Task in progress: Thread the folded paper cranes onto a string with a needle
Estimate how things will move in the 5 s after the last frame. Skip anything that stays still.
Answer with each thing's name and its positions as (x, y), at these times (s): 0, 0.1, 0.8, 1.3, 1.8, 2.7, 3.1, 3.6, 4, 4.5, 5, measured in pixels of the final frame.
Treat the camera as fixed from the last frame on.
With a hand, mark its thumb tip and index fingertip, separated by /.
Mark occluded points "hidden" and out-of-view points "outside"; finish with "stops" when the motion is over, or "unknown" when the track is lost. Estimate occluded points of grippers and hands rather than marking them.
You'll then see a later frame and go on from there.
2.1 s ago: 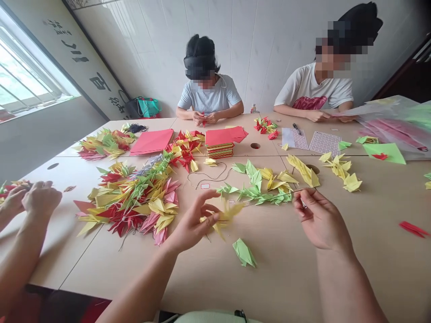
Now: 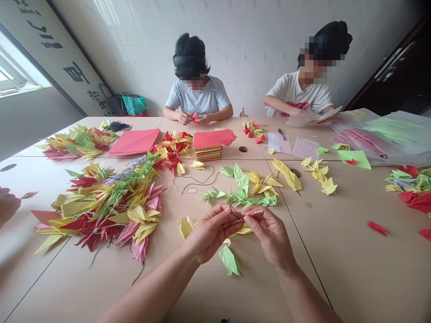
string of yellow paper cranes: (219, 233) (219, 234) (196, 227) (219, 234) (223, 234) (225, 237) (225, 238) (202, 226) stops
needle: (253, 214) (250, 215) (243, 232) (245, 233) (242, 223) (241, 224) (240, 224) (246, 230) (248, 230) (245, 231) (245, 232)
left hand: (232, 208)/(233, 213) (232, 210)/(233, 214) (231, 219)/(230, 223) (229, 221)/(231, 228) (221, 213)/(221, 220) (232, 222)/(228, 226) (228, 218)/(228, 225) (234, 228)/(233, 232) (235, 229)/(234, 235) (237, 233)/(233, 242) (235, 231)/(229, 243)
right hand: (246, 217)/(247, 219) (244, 218)/(247, 221) (243, 225)/(237, 229) (241, 226)/(240, 234) (245, 227)/(247, 233) (238, 226)/(242, 230) (238, 224)/(240, 229) (244, 231)/(246, 234) (246, 230)/(249, 233) (244, 232)/(244, 238) (245, 233)/(244, 237)

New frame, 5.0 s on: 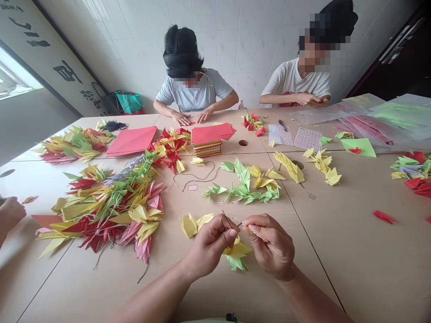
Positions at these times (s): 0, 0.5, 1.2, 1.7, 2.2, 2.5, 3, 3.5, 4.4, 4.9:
string of yellow paper cranes: (205, 224) (204, 224) (204, 224) (227, 233) (227, 238) (226, 236) (218, 230) (220, 226) (212, 236) (212, 236)
needle: (248, 228) (240, 222) (238, 219) (240, 217) (246, 213) (249, 207) (263, 207) (297, 222) (264, 221) (262, 219)
yellow paper crane: (198, 161) (198, 161) (198, 161) (198, 161) (198, 161) (198, 161) (198, 161) (198, 161) (195, 162) (196, 173)
left hand: (238, 228)/(232, 240) (235, 229)/(240, 235) (228, 227)/(241, 229) (224, 221)/(228, 226) (229, 220)/(225, 232) (226, 213)/(223, 224) (215, 207)/(218, 208) (201, 232)/(209, 223) (205, 165)/(204, 160) (193, 163)/(206, 169)
right hand: (248, 229)/(247, 234) (249, 227)/(252, 233) (246, 213)/(251, 220) (247, 210)/(250, 219) (250, 206)/(256, 213) (253, 202)/(258, 207) (266, 193)/(263, 196) (298, 217)/(299, 210) (262, 221)/(258, 221) (259, 220)/(257, 221)

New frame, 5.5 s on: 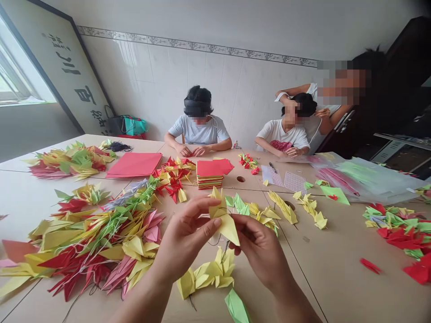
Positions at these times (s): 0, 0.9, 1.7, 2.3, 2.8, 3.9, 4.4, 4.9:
string of yellow paper cranes: (207, 273) (212, 258) (213, 257) (238, 269) (257, 273) (245, 263) (238, 260) (236, 260)
needle: (232, 226) (228, 216) (236, 229) (259, 242) (263, 247) hidden hidden hidden
yellow paper crane: (222, 218) (222, 216) (207, 208) (201, 150) (217, 203) stops
yellow paper crane: (183, 195) (183, 195) (183, 195) (183, 195) hidden (237, 226) (228, 228) (242, 233)
left hand: (220, 219)/(221, 204) (218, 222)/(222, 205) (201, 210)/(211, 197) (192, 149)/(189, 140) (198, 193)/(195, 188) (225, 230)/(236, 225) (239, 227)/(237, 217) (228, 220)/(227, 222)
right hand: (229, 229)/(224, 220) (235, 222)/(231, 217) (237, 227)/(237, 235) (262, 245)/(262, 252) (268, 252)/(266, 257) (259, 224)/(255, 239) (245, 231)/(242, 236) (267, 225)/(263, 235)

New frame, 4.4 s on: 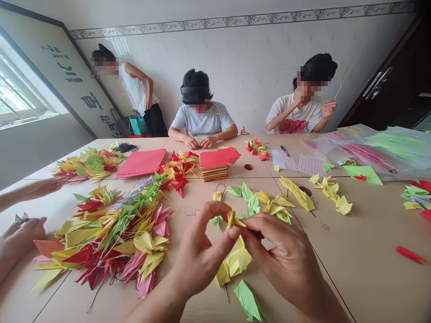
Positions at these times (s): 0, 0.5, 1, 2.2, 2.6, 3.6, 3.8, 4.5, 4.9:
string of yellow paper cranes: (234, 263) (229, 266) (231, 273) (228, 276) (230, 279) (229, 266) stops
yellow paper crane: (234, 221) (246, 226) (239, 233) (246, 237) (245, 246) (215, 213) (214, 213) (213, 210) (210, 208)
left hand: (235, 226)/(233, 214) (221, 219)/(219, 221) (237, 236)/(232, 221) (241, 257)/(239, 230) (244, 269)/(255, 254) (212, 226)/(216, 198) (209, 224)/(212, 196) (205, 222)/(212, 187) (201, 221)/(210, 184)
right hand: (242, 230)/(239, 236) (266, 223)/(262, 236) (256, 230)/(253, 243) (262, 221)/(262, 235) (256, 223)/(257, 242) (249, 227)/(246, 230) (247, 227)/(245, 228) (240, 233)/(237, 235) (241, 241)/(236, 245)

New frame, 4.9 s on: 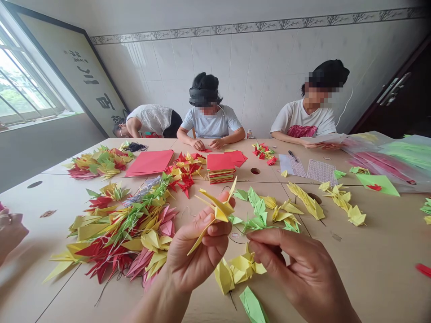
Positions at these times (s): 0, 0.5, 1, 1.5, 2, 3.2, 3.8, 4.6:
string of yellow paper cranes: (238, 269) (241, 269) (240, 269) (238, 269) (241, 270) (240, 272) (238, 270) (230, 273)
needle: (239, 230) (243, 232) (215, 216) hidden hidden (255, 225) (261, 231) (356, 239)
yellow paper crane: (221, 210) (229, 221) (236, 223) (232, 216) (240, 222) (242, 226) (239, 228) (243, 233)
left hand: (214, 221)/(221, 186) (225, 233)/(230, 203) (240, 239)/(240, 208) (233, 220)/(233, 207) (236, 222)/(239, 218) (248, 229)/(253, 232) (244, 235)/(238, 242) (251, 241)/(250, 245)
right hand: (252, 244)/(247, 248) (254, 243)/(248, 245) (252, 232)/(245, 237) (256, 238)/(250, 224) (249, 240)/(258, 236) (252, 226)/(248, 219) (254, 217)/(253, 225) (359, 222)/(363, 225)

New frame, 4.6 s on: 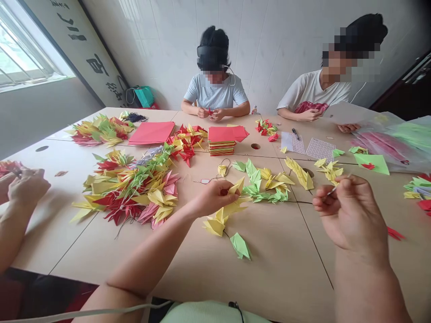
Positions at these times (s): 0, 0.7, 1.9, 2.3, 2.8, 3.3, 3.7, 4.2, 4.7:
string of yellow paper cranes: (222, 218) (241, 227) (231, 224) (229, 221) (229, 217) (228, 218) (227, 218) (228, 221) (221, 222)
needle: (332, 191) (288, 245) (276, 238) hidden hidden hidden hidden hidden hidden
yellow paper crane: (236, 190) (264, 240) (259, 234) (268, 230) (267, 232) (264, 233) (266, 236) (269, 241) (276, 251)
left hand: (242, 195)/(241, 199) (219, 233)/(225, 213) (208, 230)/(210, 206) (198, 224)/(209, 209) (210, 222)/(212, 206) (211, 222)/(212, 214) (215, 224)/(217, 215) (217, 228)/(220, 212) (208, 227)/(214, 207)
right hand: (338, 176)/(341, 181) (284, 245)/(281, 237) (269, 233)/(264, 233) (277, 234)/(273, 237) (276, 234)/(278, 220) (260, 224)/(262, 230) (236, 222)/(239, 219) (241, 223)/(243, 221) (223, 220)/(224, 216)

